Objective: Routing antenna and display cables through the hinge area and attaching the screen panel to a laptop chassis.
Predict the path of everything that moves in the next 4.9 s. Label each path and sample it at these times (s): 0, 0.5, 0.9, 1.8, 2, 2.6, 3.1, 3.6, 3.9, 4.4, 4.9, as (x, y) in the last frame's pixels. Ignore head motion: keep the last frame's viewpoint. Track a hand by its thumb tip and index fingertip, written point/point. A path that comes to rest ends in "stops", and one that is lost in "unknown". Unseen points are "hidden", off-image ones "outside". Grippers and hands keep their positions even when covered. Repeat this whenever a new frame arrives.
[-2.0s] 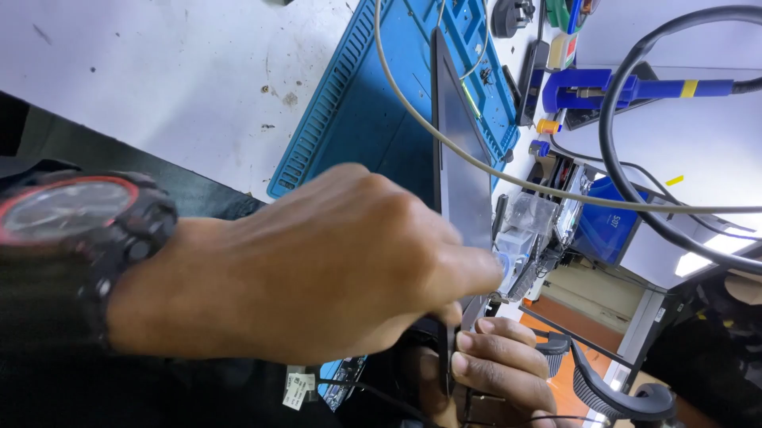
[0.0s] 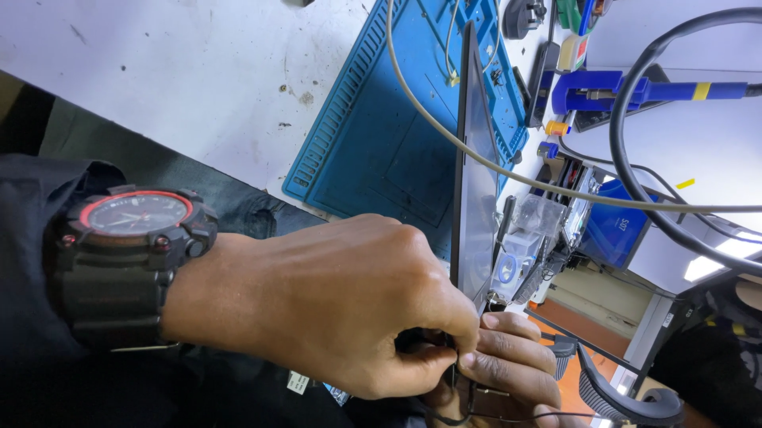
HP laptop screen assembly with hinges and cables: (476, 202) (480, 206) (551, 234) (507, 238) (511, 242) (488, 207) (445, 180) (435, 169) (436, 166) stops
left hand: (442, 351)/(426, 356) (434, 349)/(442, 359) (436, 349)/(457, 333) (411, 331)/(414, 321) (407, 315)/(403, 306) (348, 285)/(314, 315) (312, 243)/(293, 258) (301, 237)/(256, 261) (300, 237)/(262, 262) (295, 230)/(256, 251) (297, 226)/(262, 247)

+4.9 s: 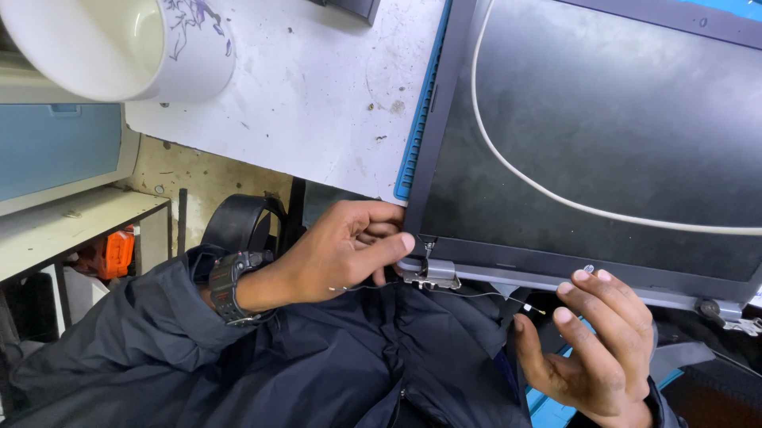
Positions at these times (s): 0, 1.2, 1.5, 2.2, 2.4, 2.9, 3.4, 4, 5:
HP laptop screen assembly with hinges and cables: (625, 137) (629, 145) (622, 139) (584, 120) (582, 120) (568, 110) (556, 109) (558, 110) outside
left hand: (413, 239)/(380, 259) (423, 245)/(396, 260) (428, 250)/(428, 259) (421, 244)/(410, 260) (416, 243)/(406, 259) (418, 244)/(385, 256) (418, 245)/(373, 248) (417, 243)/(382, 252) (492, 412)/(474, 274)
right hand: (520, 315)/(565, 320) (538, 300)/(572, 281) (477, 277)/(469, 249) (447, 258)/(451, 249) (449, 258)/(453, 249) (447, 283)/(443, 277) (446, 290)/(445, 271) (451, 297)/(450, 282) (631, 354)/(608, 302)

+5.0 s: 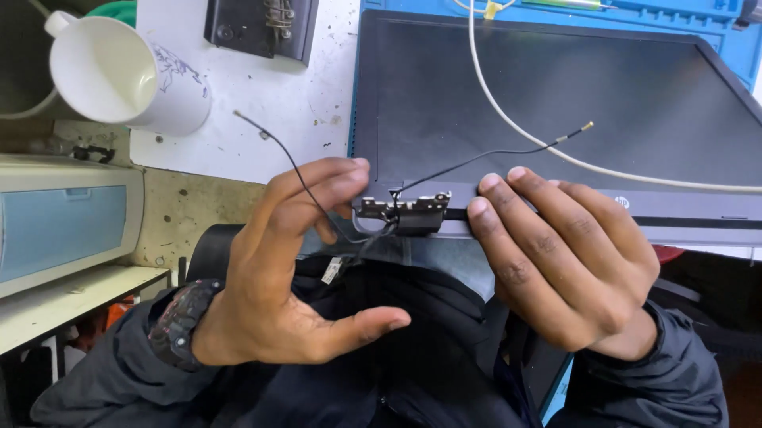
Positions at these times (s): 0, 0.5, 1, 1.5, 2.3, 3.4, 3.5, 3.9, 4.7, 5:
HP laptop screen assembly with hinges and cables: (571, 119) (588, 134) (561, 136) (510, 133) (413, 119) (445, 120) (449, 115) (484, 104) (498, 116) (519, 144)
left hand: (402, 306)/(357, 187) (407, 239)/(401, 195) (414, 233)/(395, 169) (389, 216)/(396, 197) (367, 242)/(348, 194) (384, 219)/(377, 202) (373, 209)/(375, 206) (372, 215)/(385, 221) (369, 219)/(390, 218) (374, 275)/(405, 263)
right hand: (482, 231)/(467, 204) (493, 222)/(478, 211) (499, 222)/(484, 206) (527, 222)/(500, 215) (518, 176)/(512, 192) (529, 206)/(513, 207) (529, 217)/(510, 215) (488, 224)/(486, 221) (497, 233)/(489, 236) (515, 273)/(506, 266)

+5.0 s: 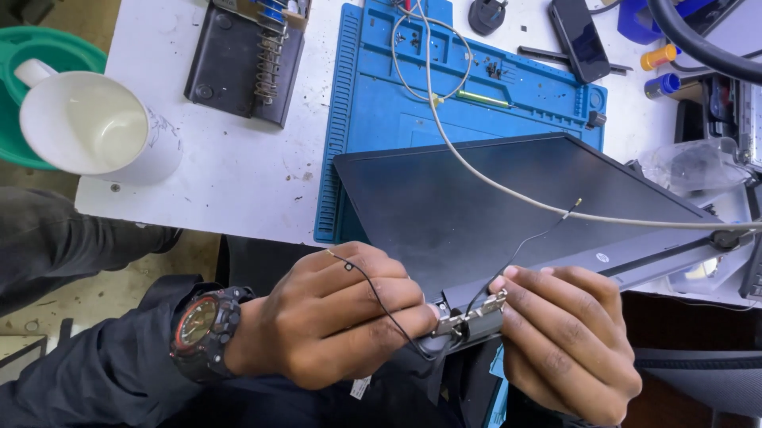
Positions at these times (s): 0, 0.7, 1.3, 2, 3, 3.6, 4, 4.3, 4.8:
HP laptop screen assembly with hinges and cables: (506, 220) (497, 212) (467, 227) (456, 214) (476, 212) (470, 209) (471, 200) stops
left hand: (416, 327)/(429, 315) (415, 326)/(422, 328) (390, 319)/(379, 323) (361, 304)/(346, 318) (370, 113)/(383, 126) (381, 114)/(382, 136) (378, 102)/(401, 109) (372, 74)/(382, 107) (349, 250)/(349, 272)
right hand: (503, 317)/(492, 311) (498, 321)/(486, 322) (441, 353)/(436, 345) (412, 332)/(412, 332) (526, 277)/(525, 249) (492, 238)/(486, 211) (490, 304)/(487, 270) (476, 292)/(469, 263) (462, 290)/(458, 267)

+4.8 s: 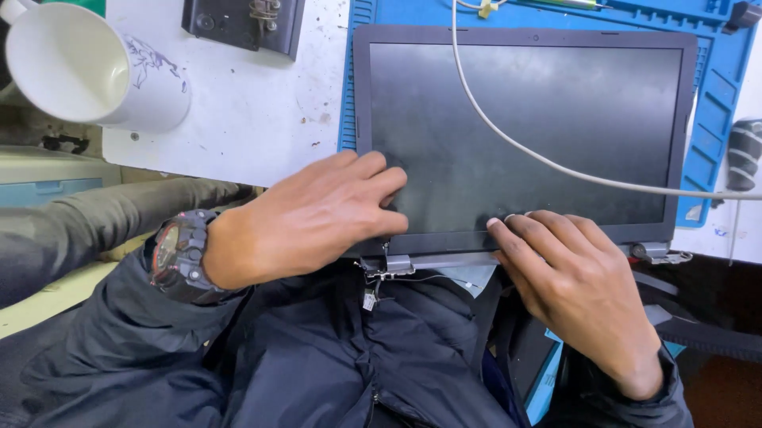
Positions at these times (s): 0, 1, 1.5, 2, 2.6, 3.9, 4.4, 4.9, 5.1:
HP laptop screen assembly with hinges and cables: (522, 143) (542, 147) (520, 136) (505, 149) (529, 157) hidden hidden (606, 352) (560, 288)
left hand: (363, 202)/(363, 227) (373, 206)/(375, 236) (348, 222)/(360, 238) (372, 216)/(384, 233) (396, 243)/(383, 241) outside unknown
right hand: (498, 252)/(494, 225) (497, 263)/(494, 231) (483, 263)/(496, 219) (734, 207)/(749, 202) (697, 141)/(696, 145) outside outside (475, 427)/(478, 416) outside

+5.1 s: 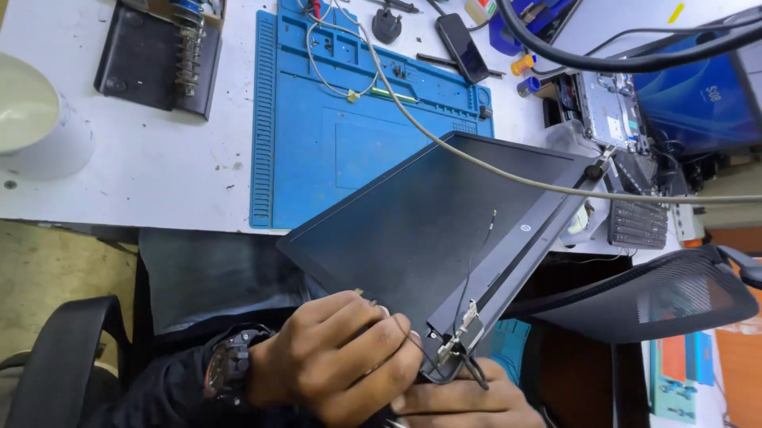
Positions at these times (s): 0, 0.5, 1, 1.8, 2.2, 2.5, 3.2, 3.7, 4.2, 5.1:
HP laptop screen assembly with hinges and cables: (441, 238) (413, 230) (404, 226) (394, 226) stops
metal tweezers: (598, 399) (463, 364) (441, 347) (435, 339) (434, 340) (434, 339) (434, 334) (437, 340) stops
left hand: (410, 357)/(407, 348) (398, 332)/(386, 340) (388, 349)/(386, 339) (380, 340)/(383, 326) (381, 344)/(384, 329) (381, 342)/(384, 328) (411, 366)/(407, 348) (406, 359)/(403, 347) (404, 357)/(398, 348) (391, 357)/(396, 329)
right hand: (422, 394)/(411, 410) (507, 398)/(517, 402) (475, 375)/(486, 375) (451, 355)/(480, 360) (451, 354)/(473, 363) (462, 359)/(474, 360) (468, 352)/(473, 357) (452, 356)/(472, 362) (439, 363)/(468, 367) (450, 364)/(473, 364)

